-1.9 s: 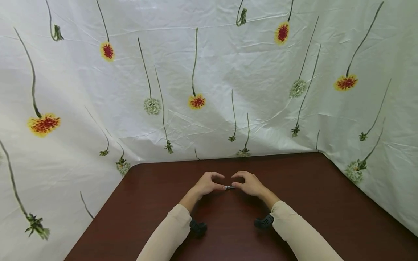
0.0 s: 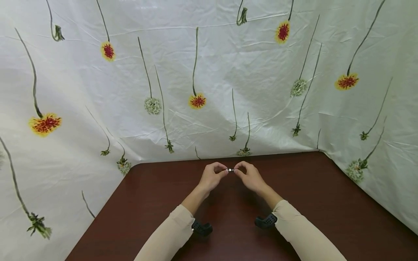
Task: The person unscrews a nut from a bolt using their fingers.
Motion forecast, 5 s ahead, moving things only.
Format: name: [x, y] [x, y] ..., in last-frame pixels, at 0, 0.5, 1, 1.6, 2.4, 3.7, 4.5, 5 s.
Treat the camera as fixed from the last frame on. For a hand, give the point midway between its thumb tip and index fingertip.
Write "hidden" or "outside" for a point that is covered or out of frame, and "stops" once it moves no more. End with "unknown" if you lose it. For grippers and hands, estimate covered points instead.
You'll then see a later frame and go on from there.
silver metal bolt: [231, 170] [231, 163] stops
small silver nut: [230, 170] [229, 163] stops
left hand: [220, 170] [219, 163] stops
right hand: [226, 170] [226, 162] [225, 159] [220, 162] stops

